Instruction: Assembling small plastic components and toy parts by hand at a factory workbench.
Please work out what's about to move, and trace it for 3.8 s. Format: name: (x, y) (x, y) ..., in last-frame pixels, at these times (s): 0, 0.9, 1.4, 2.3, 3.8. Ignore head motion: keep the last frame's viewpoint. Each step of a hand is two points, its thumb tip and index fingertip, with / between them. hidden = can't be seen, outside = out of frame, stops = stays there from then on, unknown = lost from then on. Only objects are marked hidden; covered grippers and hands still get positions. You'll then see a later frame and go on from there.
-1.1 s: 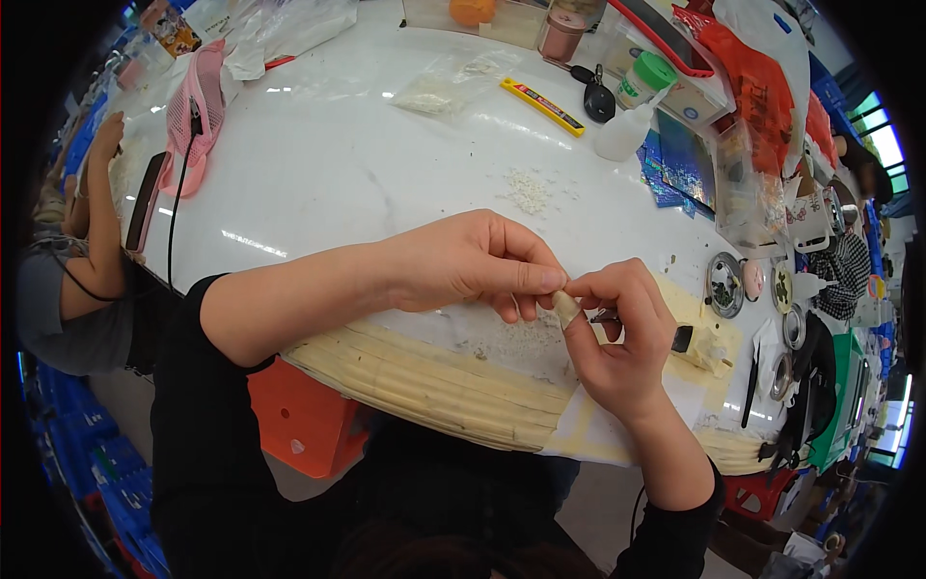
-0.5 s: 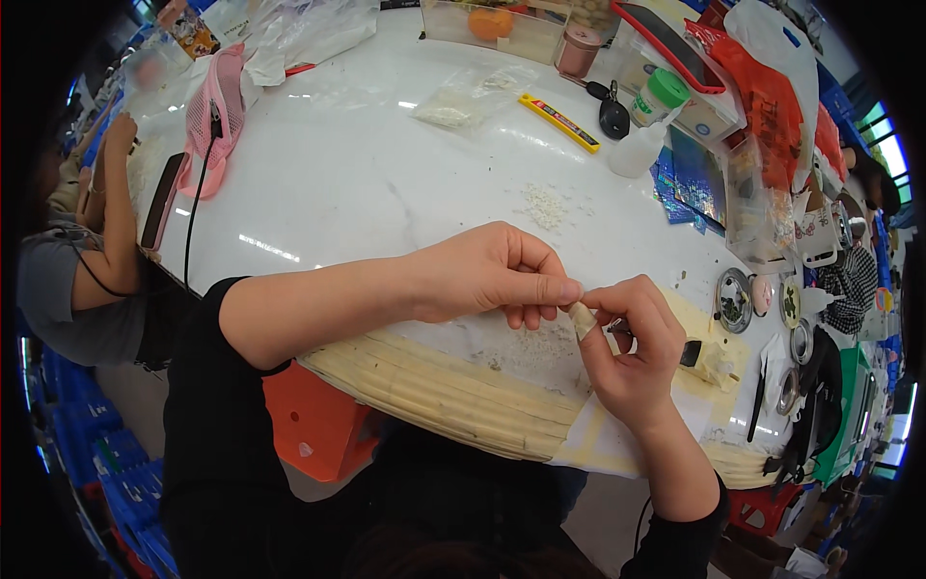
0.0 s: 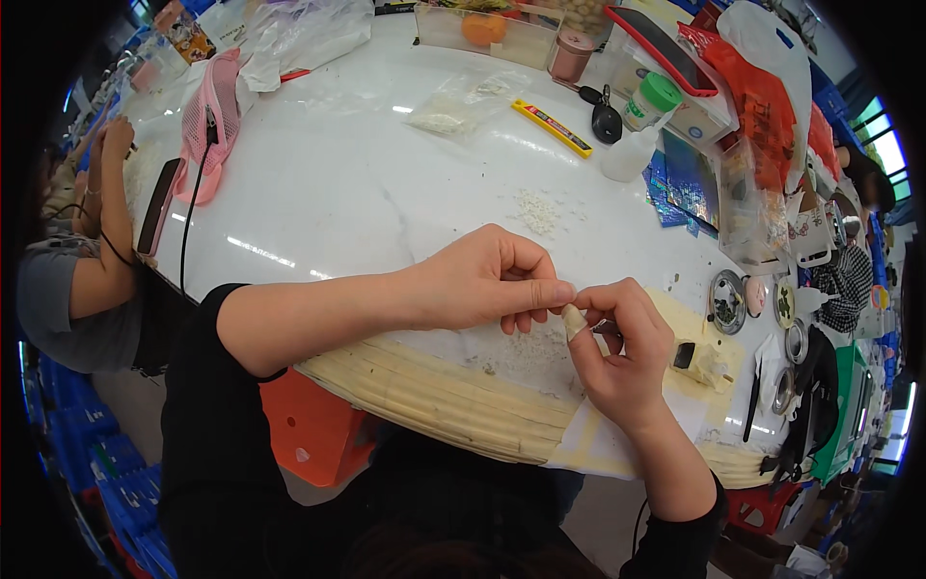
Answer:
small metal trimming knife: (605, 327) (610, 323) (612, 322) (586, 296) (583, 303)
left hand: (567, 296)/(548, 315) (561, 310)/(557, 304) (560, 313)/(555, 306) (551, 299)/(551, 299) (543, 301)/(557, 298)
right hand: (580, 327)/(578, 304) (594, 324)/(586, 302) (594, 325)/(586, 301) (566, 315)/(592, 305) (573, 312)/(599, 311)

